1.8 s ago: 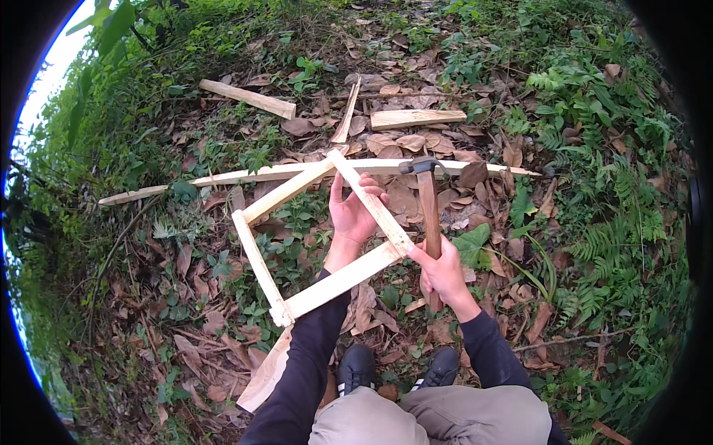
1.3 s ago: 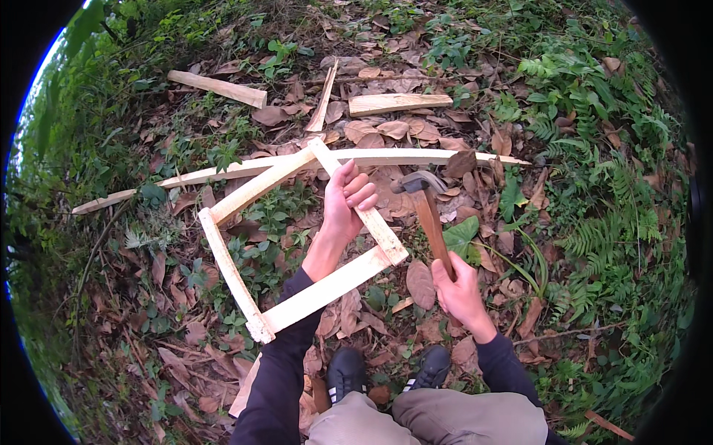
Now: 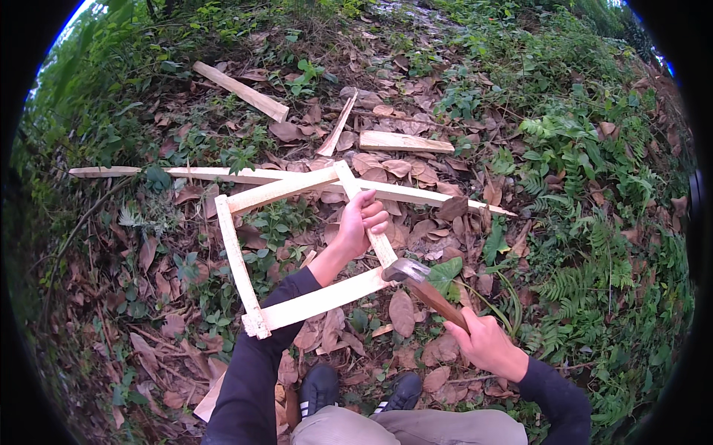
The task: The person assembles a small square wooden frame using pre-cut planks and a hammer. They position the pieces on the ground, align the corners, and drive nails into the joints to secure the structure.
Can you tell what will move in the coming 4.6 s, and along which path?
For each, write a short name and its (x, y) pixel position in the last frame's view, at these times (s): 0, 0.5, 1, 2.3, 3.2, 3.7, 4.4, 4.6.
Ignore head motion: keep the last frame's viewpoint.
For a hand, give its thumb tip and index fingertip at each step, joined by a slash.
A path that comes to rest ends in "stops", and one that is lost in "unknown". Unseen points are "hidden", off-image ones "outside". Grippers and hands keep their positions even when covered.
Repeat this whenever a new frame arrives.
claw hammer with wooden handle: (432, 297) (481, 274) (463, 289) (434, 284) (467, 278) (480, 290) (442, 327) (456, 331)
left hand: (367, 184)/(358, 203) (368, 184)/(359, 203) (372, 186)/(361, 204) (371, 186)/(360, 204) (365, 184)/(354, 203) (371, 187)/(363, 202) (355, 235)/(372, 239) (369, 244)/(379, 250)
right hand: (449, 323)/(464, 318) (474, 311)/(484, 308) (459, 320)/(469, 316) (445, 325)/(455, 324) (458, 316)/(468, 313) (459, 317)/(464, 316) (435, 357)/(431, 369) (448, 359)/(441, 372)

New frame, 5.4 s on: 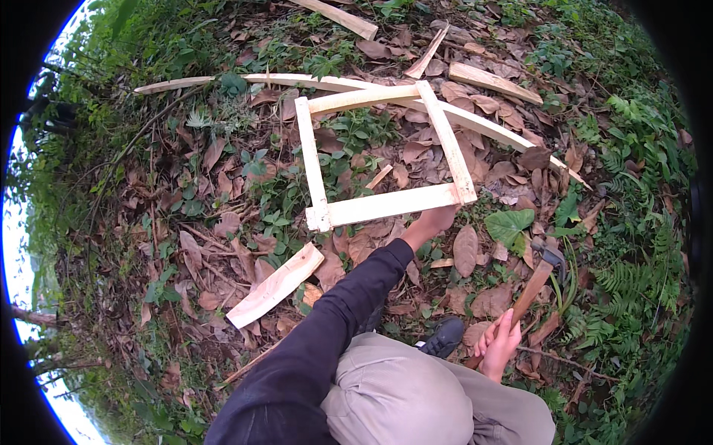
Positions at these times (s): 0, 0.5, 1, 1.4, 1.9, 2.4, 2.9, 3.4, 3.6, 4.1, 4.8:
claw hammer with wooden handle: (529, 293) (522, 290) (528, 290) (487, 172) (512, 176) (508, 167) (524, 187) (587, 123) (594, 166) (575, 212) (561, 233)
square wooden frame: (392, 204) (383, 202) (369, 207) (381, 203) (385, 214) (384, 199) (388, 211) (416, 97) (438, 98) (478, 117) (505, 129)
left hand: (456, 210)/(458, 198) (449, 213)/(449, 205) (436, 219)/(444, 208) (445, 199)/(454, 202) (453, 207)/(456, 211) (449, 210)/(452, 205) (459, 221)/(463, 218) (484, 160)/(490, 161) (486, 148)/(491, 191) (425, 249)/(420, 246) (428, 248)/(430, 233)
right hand: (513, 311)/(500, 323) (503, 315)/(495, 328) (506, 313)/(499, 326) (459, 195)/(469, 205) (462, 198)/(481, 201) (461, 182)/(479, 185) (470, 204)/(489, 206) (533, 129)/(549, 145) (549, 149)/(562, 166) (562, 193)/(553, 186) (563, 208)/(552, 196)

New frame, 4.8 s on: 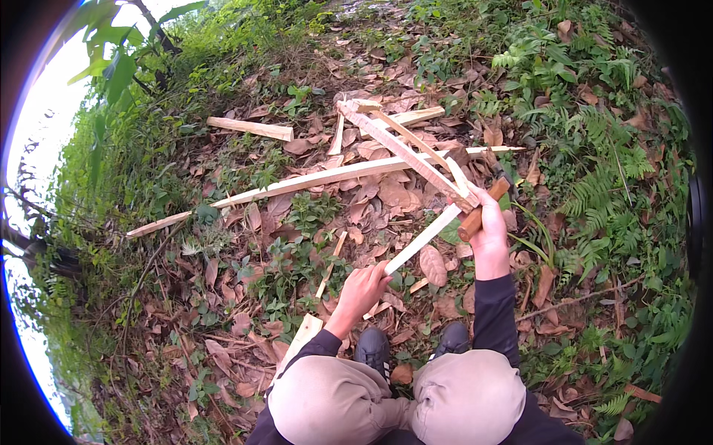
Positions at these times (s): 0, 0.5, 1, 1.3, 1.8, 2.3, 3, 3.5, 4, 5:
claw hammer with wooden handle: (486, 204) (481, 205) (484, 219) (430, 255) (410, 303) (484, 288) (460, 280) (443, 285) (462, 274) (432, 231)
square wooden frame: (407, 156) (400, 159) (415, 155) (390, 173) (387, 252) (393, 253) (386, 251) stops
short narrow wooden stick: (331, 264) (331, 264) (331, 264) (331, 264) (331, 264) (331, 264) (321, 281) (310, 311) (376, 253) (370, 271)
left hand: (390, 277)/(386, 265) (390, 283)/(383, 251) (327, 306)/(325, 282) (361, 249)/(356, 235) (327, 231)/(321, 249) (363, 249)/(352, 257) (321, 286)/(313, 279) (300, 337)/(305, 331) (391, 267)/(393, 263) (378, 275)/(382, 280)
right hand: (473, 184)/(462, 182) (468, 188)/(457, 187) (477, 198)/(464, 194) (426, 225)/(412, 220) (400, 302)/(390, 306) (467, 298)/(474, 299) (455, 294)/(455, 307) (440, 303)/(444, 311) (457, 295)/(458, 305) (424, 260)/(432, 247)

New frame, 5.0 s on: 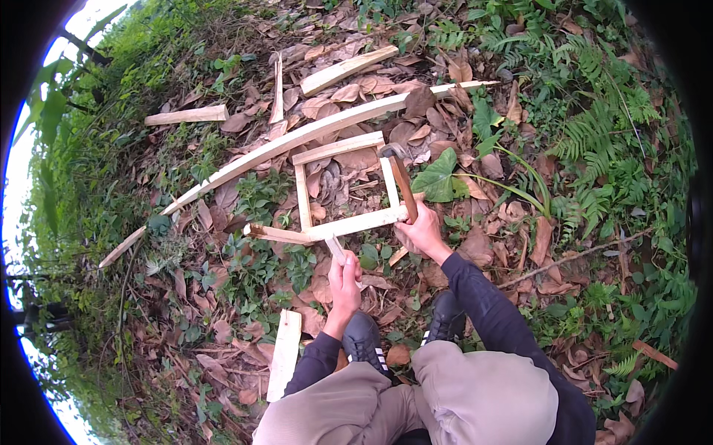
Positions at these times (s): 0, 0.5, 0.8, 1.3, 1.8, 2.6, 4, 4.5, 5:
claw hammer with wooden handle: (404, 189) (368, 213) (374, 205) (392, 202) (455, 222) (447, 245) (466, 244) (464, 239) (450, 266)
square wooden frame: (356, 224) (331, 235) (318, 225) (343, 230) stops
short narrow wooden stick: (339, 253) (303, 274) (288, 276) (329, 263) (354, 254) (371, 253) (376, 261) (357, 254) (371, 253)
left hand: (349, 257)/(355, 260) (316, 261)/(319, 274) (298, 258)/(301, 271) (347, 253)/(343, 258) (370, 245)/(365, 256) (394, 244)/(380, 249) (398, 246)/(387, 251) (385, 242)/(374, 246) (394, 241)/(387, 244)
right hand: (401, 225)/(408, 208) (377, 240)/(390, 224) (371, 242)/(390, 229) (392, 235)/(400, 218) (433, 252)/(439, 241) (446, 273)/(453, 275) (470, 281)/(476, 284) (475, 273)/(481, 265) (464, 290)/(472, 277)

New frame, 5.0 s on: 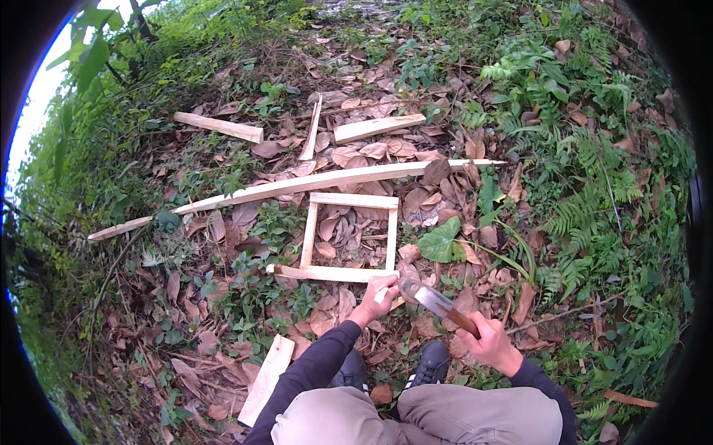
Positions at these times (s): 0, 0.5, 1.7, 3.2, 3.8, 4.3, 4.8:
claw hammer with wooden handle: (449, 311) (441, 318) (449, 324) (450, 319) (447, 312) (461, 327) (446, 312)
short narrow wooden stick: (382, 293) (393, 291) stops

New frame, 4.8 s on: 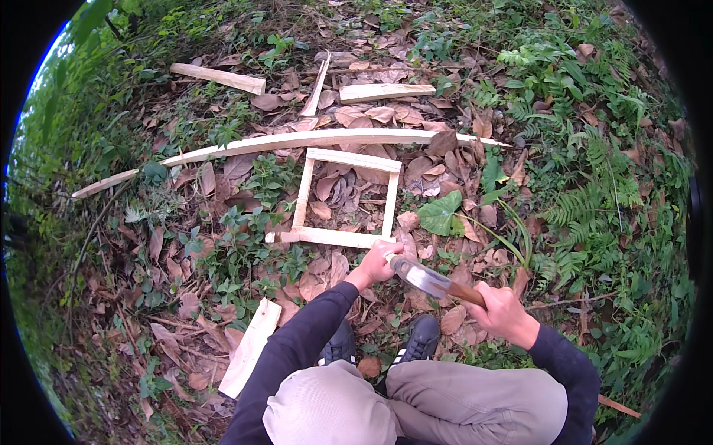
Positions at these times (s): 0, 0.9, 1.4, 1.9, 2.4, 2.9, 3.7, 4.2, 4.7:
claw hammer with wooden handle: (446, 286) (446, 281) (464, 288) (451, 276) (454, 286) (472, 252) (469, 246) (432, 241) (439, 251)
short narrow wooden stick: (390, 257) (390, 254) (394, 254) (393, 255) (393, 253) (374, 267) (388, 276) (397, 288) (360, 297)
left hand: (405, 254)/(396, 254) (404, 258)/(396, 255) (400, 257)/(400, 253) (403, 255)/(400, 253) (399, 254)/(403, 250) (373, 255)/(379, 234) (378, 288)/(380, 274) (387, 298)/(390, 281) (370, 281)/(365, 274)
right hand: (468, 308)/(479, 297) (469, 306)/(479, 293) (472, 304)/(482, 289) (469, 302)/(480, 289) (467, 300)/(479, 291) (475, 283)/(481, 284) (458, 273)/(452, 286) (416, 284)/(423, 284) (426, 278)/(428, 285)

